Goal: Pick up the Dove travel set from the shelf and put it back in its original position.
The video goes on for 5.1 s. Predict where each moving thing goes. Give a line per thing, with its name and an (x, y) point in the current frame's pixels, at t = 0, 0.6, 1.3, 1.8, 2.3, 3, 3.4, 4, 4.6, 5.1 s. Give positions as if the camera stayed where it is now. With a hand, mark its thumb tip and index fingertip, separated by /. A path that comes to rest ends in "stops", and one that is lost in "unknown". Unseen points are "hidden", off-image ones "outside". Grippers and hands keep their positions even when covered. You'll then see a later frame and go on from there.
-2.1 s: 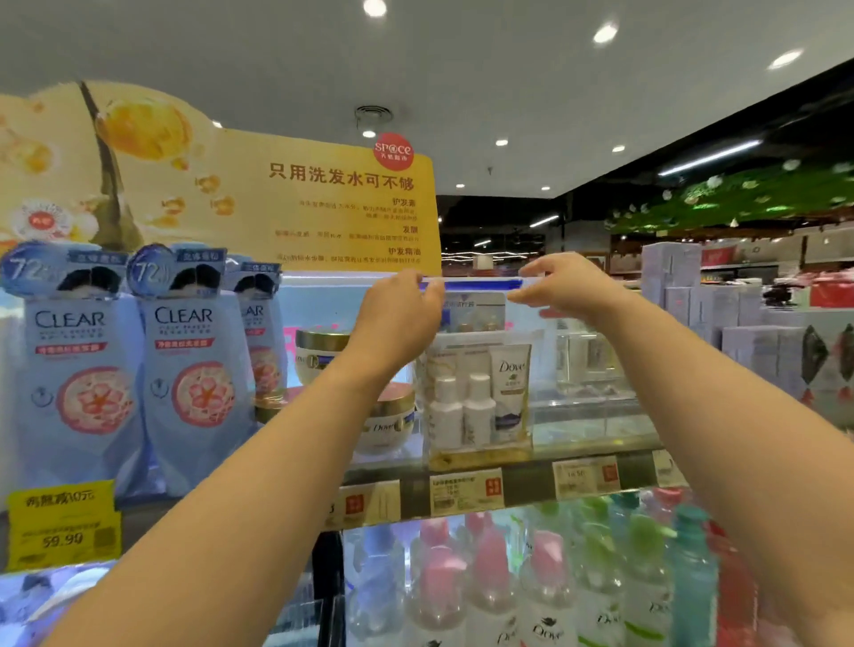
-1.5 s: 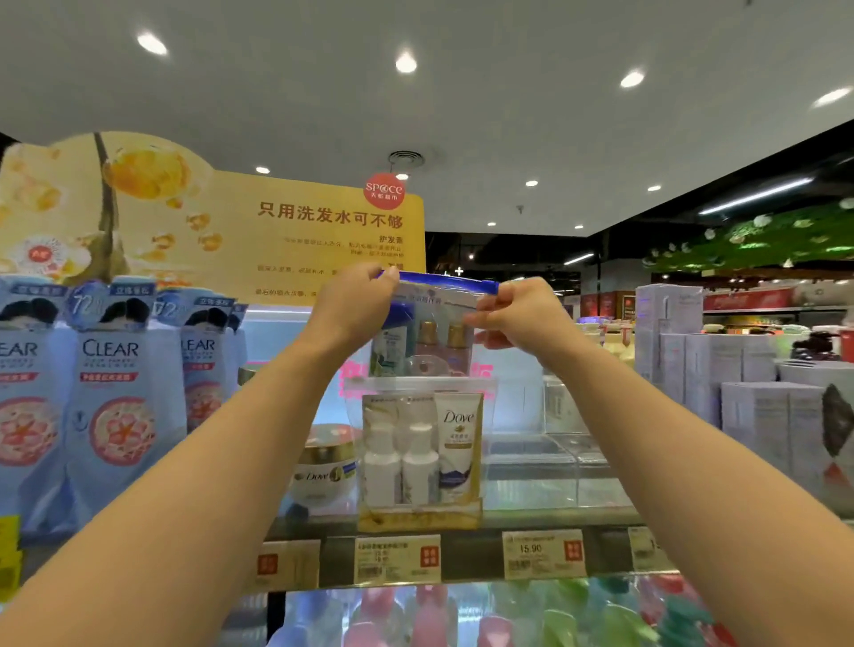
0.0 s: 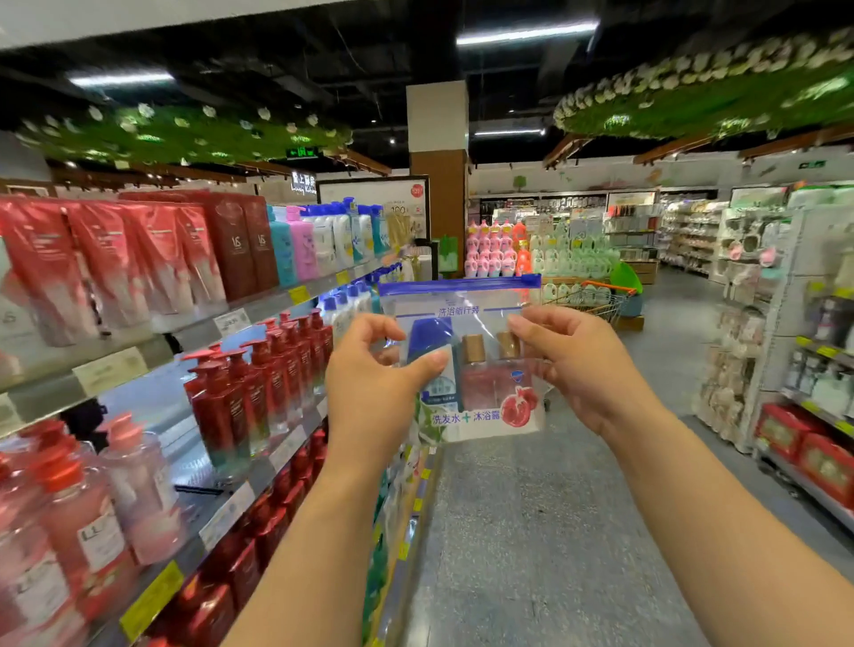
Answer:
Head & Shoulders travel pouch with blue zipper: (464, 358) (433, 292) (380, 248) (365, 229) (366, 222) (329, 237) (328, 245) stops
clear Dove travel set pouch: (324, 248) (324, 248) (324, 248) (320, 257) (340, 231) (360, 257) (359, 262) (369, 271) (402, 285) (421, 305)
left hand: (445, 356)/(401, 343) (423, 288)/(403, 285) (363, 237)/(354, 235) (318, 232)/(313, 234) (339, 208)/(333, 212) (351, 237)/(353, 240) (349, 243)/(347, 245) (356, 254)/(352, 258) (387, 269)/(377, 261) (448, 301)/(415, 320)
right hand: (505, 324)/(506, 320) (446, 286)/(452, 274) (385, 245)/(384, 238) (368, 227)/(370, 220) (368, 219)/(371, 213) (333, 242)/(332, 234) (333, 250)/(331, 246) (370, 251)/(363, 258) (402, 298)/(392, 293) (431, 314)/(416, 309)

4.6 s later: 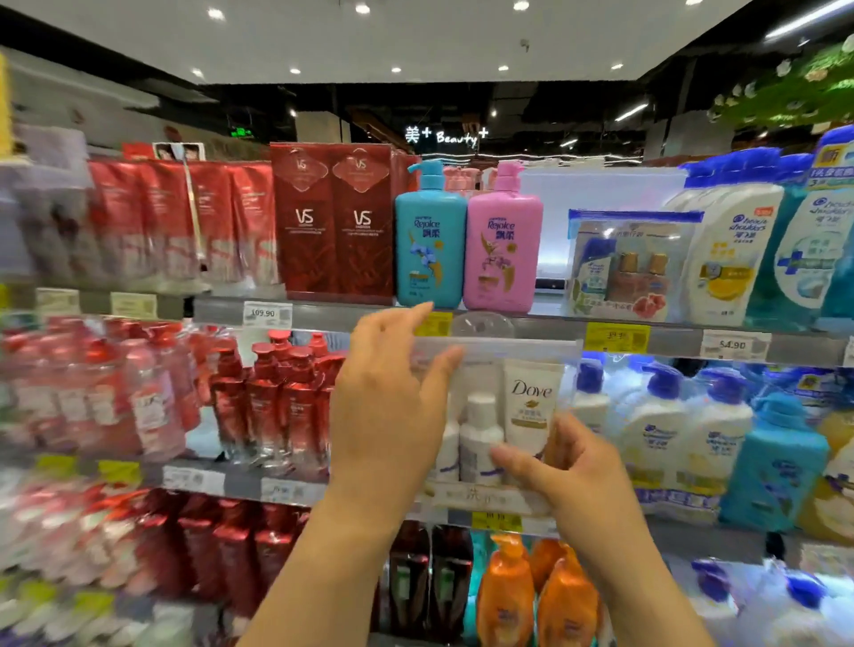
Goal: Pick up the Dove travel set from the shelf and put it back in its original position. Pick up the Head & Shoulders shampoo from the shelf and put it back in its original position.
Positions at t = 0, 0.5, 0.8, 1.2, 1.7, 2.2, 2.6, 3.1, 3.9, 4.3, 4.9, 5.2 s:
clear Dove travel set pouch: (491, 424) (99, 493) outside outside outside outside outside outside outside hidden hidden hidden
left hand: (454, 347)/(431, 312) outside outside outside outside outside outside outside outside outside outside (257, 447)/(305, 434)
right hand: (497, 461)/(502, 428) (79, 546)/(117, 485) outside outside outside outside outside outside outside outside outside (323, 547)/(313, 516)

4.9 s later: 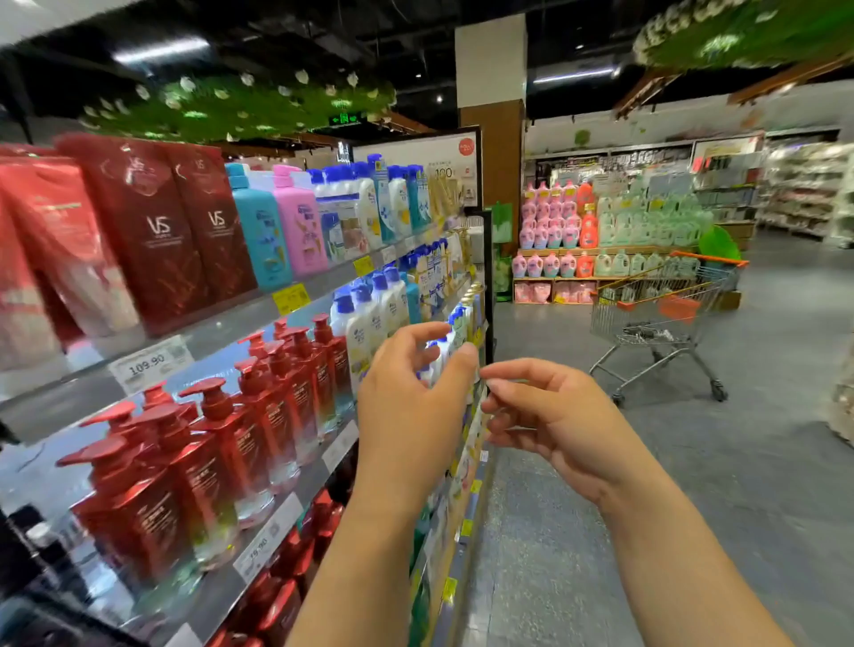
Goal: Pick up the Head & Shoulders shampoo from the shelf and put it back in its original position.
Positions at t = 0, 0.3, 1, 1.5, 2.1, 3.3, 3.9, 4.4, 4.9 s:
white Head & Shoulders lemon pump bottle: (399, 203) (399, 203) (399, 203) (399, 203) (398, 202) (438, 176) (414, 187) (382, 204) (380, 207)
teal Head & Shoulders pump bottle: (380, 200) (380, 200) (380, 200) (380, 200) (382, 202) (408, 203) stops
left hand: (472, 341)/(461, 324) (487, 267)/(481, 263) (488, 235)/(482, 233) (432, 199)/(417, 191) (389, 189)/(379, 163) (407, 183)/(401, 158) (402, 188)/(393, 185) (400, 209)/(393, 209) (417, 214)/(416, 221)
right hand: (490, 382)/(479, 374) (499, 293)/(493, 288) (501, 243)/(494, 243) (433, 208)/(433, 203) (390, 200)/(402, 174) (438, 173)/(440, 147) (417, 182)/(411, 154) (379, 200)/(380, 171) (401, 201)/(393, 183)

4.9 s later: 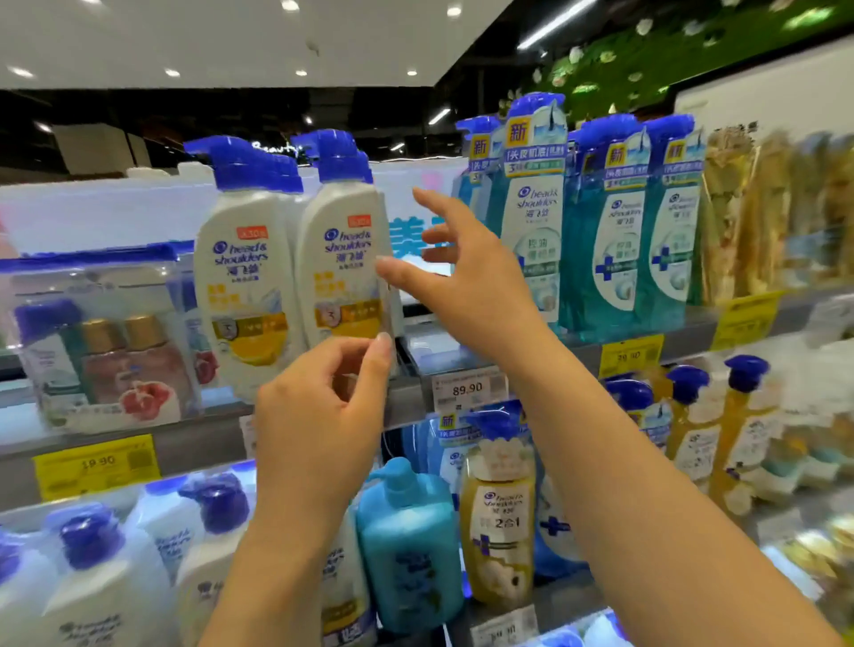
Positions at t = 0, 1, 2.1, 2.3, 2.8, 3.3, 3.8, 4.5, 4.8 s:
yellow Head & Shoulders 2-in-1 pump bottle: (499, 507) (511, 505) (590, 496) (670, 496) (706, 457) (662, 470) (638, 462) stops
blue Head & Shoulders pump bottle: (638, 414) (638, 414) (666, 484) (699, 490) outside (847, 484) (756, 480) (524, 504) (507, 504)
left hand: (381, 334)/(391, 353) (534, 488)/(495, 464) (645, 470)/(546, 430) (707, 468)/(632, 425) (742, 442)/(677, 417) (680, 447)/(624, 424) (623, 430)/(606, 421) (465, 491)/(479, 451) (508, 499)/(487, 442)
right hand: (378, 265)/(412, 193) (563, 472)/(571, 403) (666, 504)/(657, 436) (710, 509)/(690, 436) outside (850, 486)/(805, 404) (747, 476)/(722, 401) (513, 513)/(500, 438) (503, 494)/(494, 428)

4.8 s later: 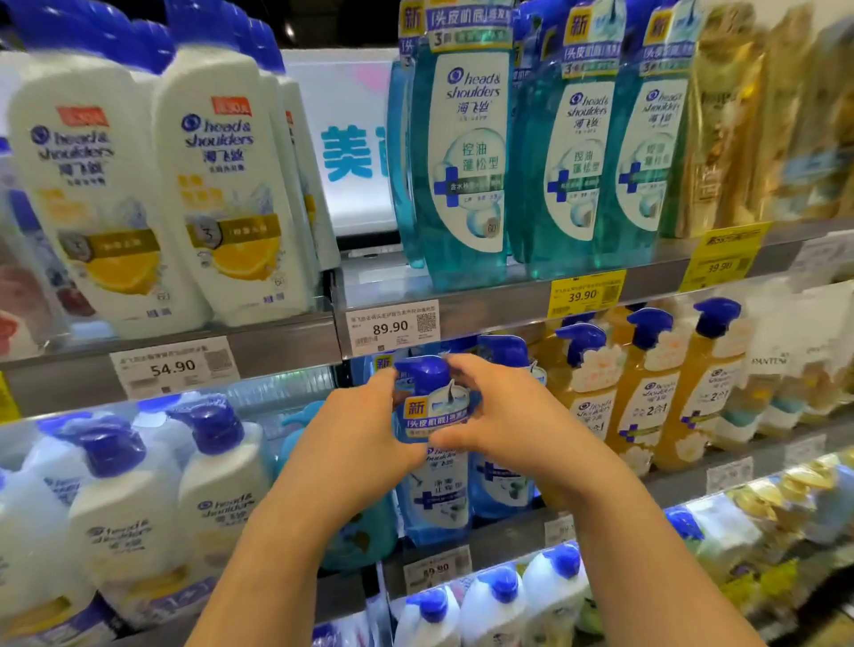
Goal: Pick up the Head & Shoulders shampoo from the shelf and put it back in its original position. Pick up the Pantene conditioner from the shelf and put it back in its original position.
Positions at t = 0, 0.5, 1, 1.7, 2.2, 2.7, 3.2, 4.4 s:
blue Head & Shoulders pump bottle: (432, 451) (431, 454) (426, 457) (415, 439) stops
gold Pantene conditioner tube: outside outside outside outside outside outside outside (849, 108)
gold and blue Pantene conditioner tube: (817, 121) (817, 121) (817, 121) (817, 121) (817, 121) (817, 138) (847, 137) outside
left hand: (434, 445)/(418, 385) (454, 427)/(404, 354) (447, 428)/(401, 365) (690, 329)/(673, 326) outside outside outside outside
right hand: (429, 440)/(428, 370) (471, 376)/(518, 338) (489, 375)/(511, 344) (677, 336)/(668, 312) outside outside outside outside

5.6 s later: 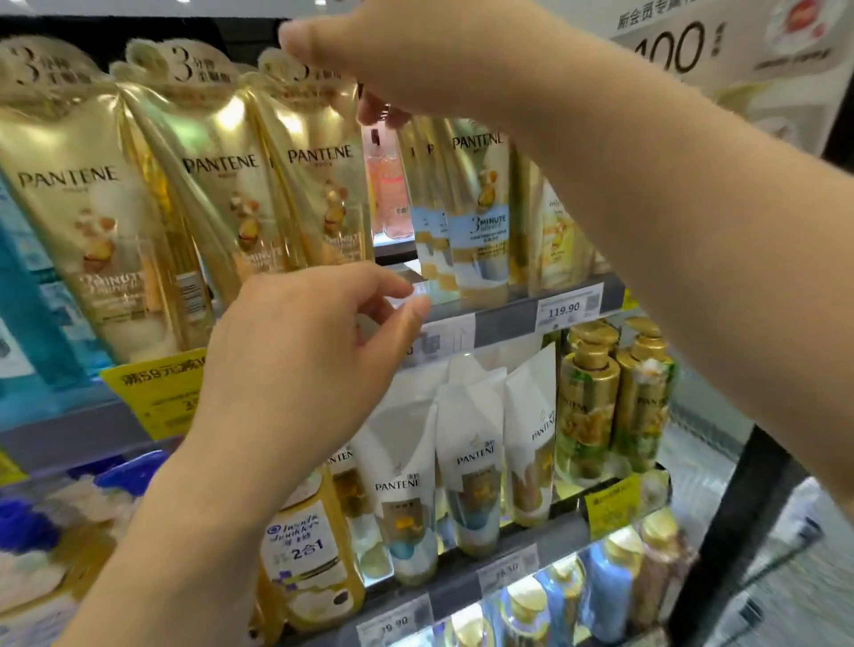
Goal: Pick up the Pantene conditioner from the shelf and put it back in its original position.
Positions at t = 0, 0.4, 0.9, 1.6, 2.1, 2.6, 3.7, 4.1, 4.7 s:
gold Pantene conditioner tube: (320, 180) (331, 215) stops
white Pantene tube with blue and gold label: (403, 491) (403, 491) (403, 491) (408, 495) (418, 520) outside (391, 579) (460, 544) (581, 438)
white Pantene tube with brown and gold label: (532, 438) (532, 438) (532, 438) (577, 443) (578, 464) (399, 516) (366, 457) (437, 440) (437, 440)
left hand: (426, 292)/(415, 281) (443, 386)/(433, 379) (486, 418)/(468, 379) (407, 421)/(369, 402) (397, 451)/(380, 459) (331, 566)/(323, 576) (383, 490)/(376, 502) (470, 458)/(461, 467) (481, 394)/(463, 357)
right hand: (331, 101)/(349, 150) (523, 339)/(519, 329) (542, 409)/(541, 356) (570, 394)/(567, 383) (544, 376)/(556, 378) (373, 431)/(384, 437) (378, 416)/(364, 412) (484, 480)/(477, 471) (595, 377)/(602, 380)

